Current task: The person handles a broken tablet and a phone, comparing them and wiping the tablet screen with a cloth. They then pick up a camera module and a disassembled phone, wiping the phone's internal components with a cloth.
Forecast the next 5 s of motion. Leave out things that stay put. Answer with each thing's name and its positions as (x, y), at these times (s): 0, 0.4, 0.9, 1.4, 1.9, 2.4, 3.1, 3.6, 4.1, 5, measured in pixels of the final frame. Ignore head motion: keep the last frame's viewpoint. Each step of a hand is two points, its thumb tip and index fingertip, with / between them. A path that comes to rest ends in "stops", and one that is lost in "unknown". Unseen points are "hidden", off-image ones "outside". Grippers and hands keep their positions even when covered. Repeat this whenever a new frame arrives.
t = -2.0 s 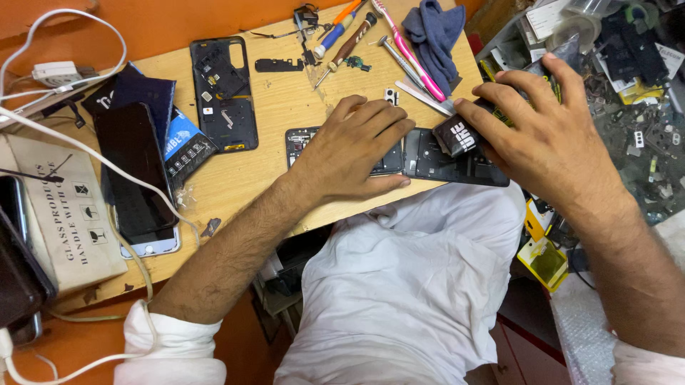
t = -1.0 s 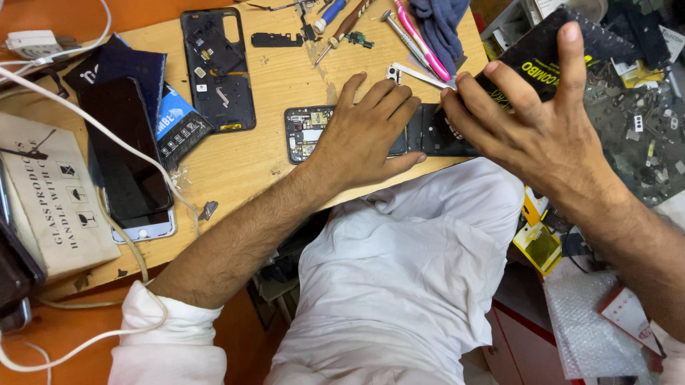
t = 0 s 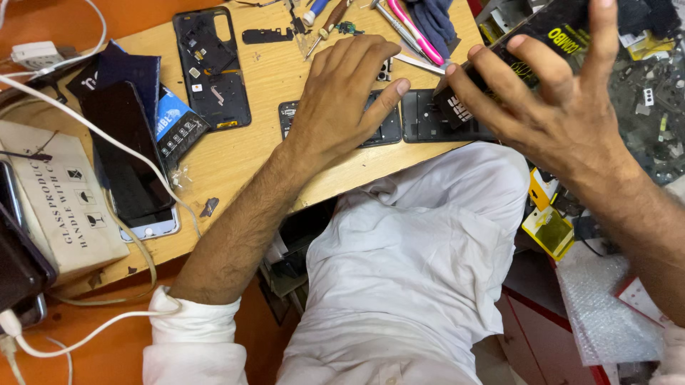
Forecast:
black and yellow LCD combo pouch: (524, 59) (592, 46) (579, 54) outside outside stops
left hand: (406, 85)/(396, 48) (411, 91)/(401, 45) (397, 62)/(380, 7) (334, 6)/outside (461, 155)/(495, 146) (481, 170)/(517, 164) (483, 163)/(507, 157) (592, 186)/(648, 165) outside outside
right hand: (489, 105)/(469, 82) (533, 91)/(610, 17) (473, 127)/(598, 36) (376, 56)/(392, 42) outside outside outside outside outside outside

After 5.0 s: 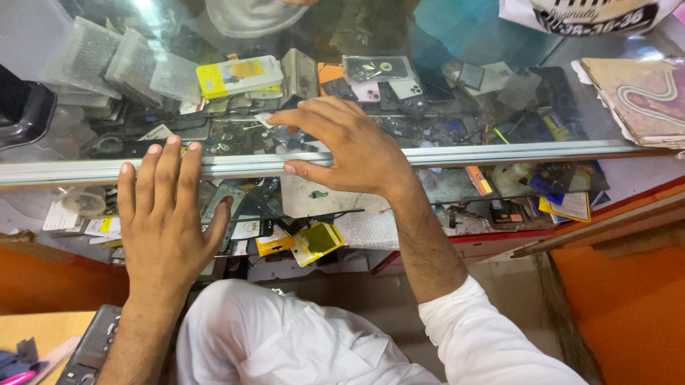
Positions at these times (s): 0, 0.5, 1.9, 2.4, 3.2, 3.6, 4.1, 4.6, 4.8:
left hand: (223, 201)/(192, 146) (216, 223)/(189, 160) (201, 240)/(182, 174) (200, 244)/(182, 177) (203, 245)/(179, 182) (195, 256)/(183, 202) (181, 270)/(170, 229) stops
right hand: (290, 173)/(278, 124) (290, 178)/(276, 147) (292, 179)/(279, 137) (294, 181)/(279, 140) (290, 178)/(279, 142) (293, 179)/(281, 144) (292, 183)/(282, 148) (353, 128)/(355, 119) (435, 92)/(459, 38)

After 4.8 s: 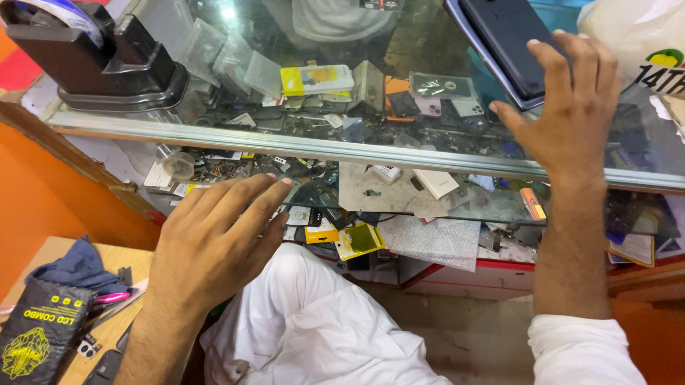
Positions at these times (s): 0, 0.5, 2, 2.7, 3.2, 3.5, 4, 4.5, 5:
grey Samsung tablet with cracked screen: (495, 59) (495, 52) (293, 185) (370, 165) (457, 183) (466, 170) (485, 152) (491, 138) (478, 133)
smaller black tablet with shattered screen: (514, 41) (511, 40) (200, 211) (212, 195) (224, 180) (223, 181) (224, 181) (215, 186) (217, 188)
left hand: (281, 218)/(283, 181) (284, 222)/(285, 185) (250, 200)/(246, 157) (194, 173)/(206, 147) (199, 158)/(208, 144) (195, 160)/(205, 148) (193, 161)/(201, 143) (183, 162)/(196, 146) (182, 161)/(198, 147)
right hand: (505, 104)/(536, 55) (532, 81)/(526, 56) (334, 207)/(335, 162) (402, 191)/(396, 164) (423, 175)/(407, 201) (422, 166)/(417, 192) (445, 153)/(433, 176) (474, 156)/(449, 167) (462, 157)/(445, 163)

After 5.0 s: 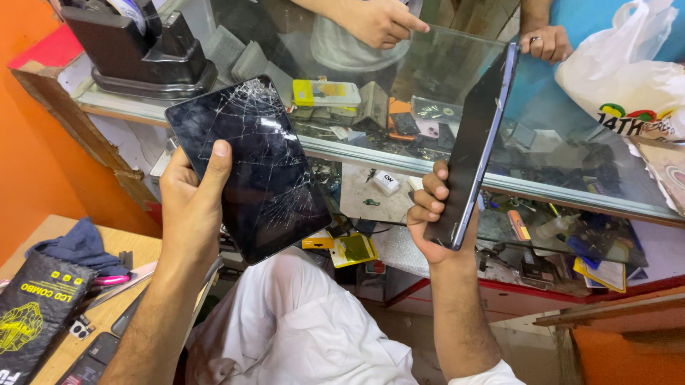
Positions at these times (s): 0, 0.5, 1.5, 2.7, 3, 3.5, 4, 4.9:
grey Samsung tablet with cracked screen: (476, 147) (466, 147) (452, 137) (419, 157) (361, 202) (333, 222) (338, 225) (368, 208)
smaller black tablet with shattered screen: (250, 169) (250, 167) (253, 166) (276, 185) (283, 204) (277, 151) (280, 153) (296, 206)
left hand: (223, 143)/(233, 135) (219, 143)/(234, 136) (221, 143)/(233, 135) (251, 153)/(242, 125) (257, 163)/(292, 166) (309, 187)/(310, 173) (308, 188)/(308, 169) (270, 166)/(300, 160)
right hand: (459, 171)/(444, 175) (467, 169)/(441, 177) (455, 174)/(454, 147) (418, 189)/(432, 150) (369, 225)/(379, 171) (345, 226)/(346, 189) (354, 223)/(346, 190) (383, 199)/(364, 184)

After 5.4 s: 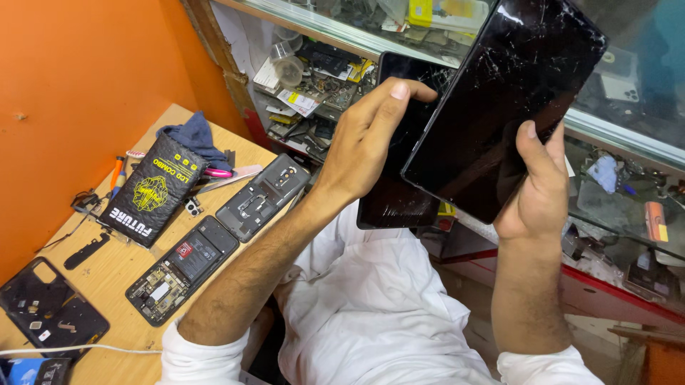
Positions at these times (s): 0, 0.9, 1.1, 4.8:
grey Samsung tablet with cracked screen: (503, 105) (527, 96) (527, 98) hidden
smaller black tablet with shattered screen: (402, 150) (424, 171) (424, 172) hidden
left hand: (398, 91)/(426, 97) (430, 152)/(452, 134) (429, 153)/(453, 135) (470, 338)/(484, 325)

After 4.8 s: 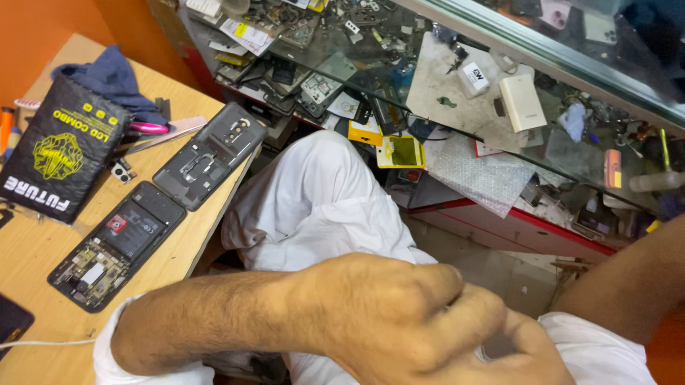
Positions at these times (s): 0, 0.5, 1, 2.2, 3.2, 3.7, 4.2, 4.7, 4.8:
grey Samsung tablet with cracked screen: hidden outside outside (682, 30) outside outside outside outside outside
smaller black tablet with shattered screen: hidden outside outside (680, 33) outside outside stops
left hand: (472, 325)/(488, 312) (370, 90)/(403, 12) (341, 58)/outside (340, 71)/outside (339, 70)/outside (339, 75)/outside (344, 75)/outside stops

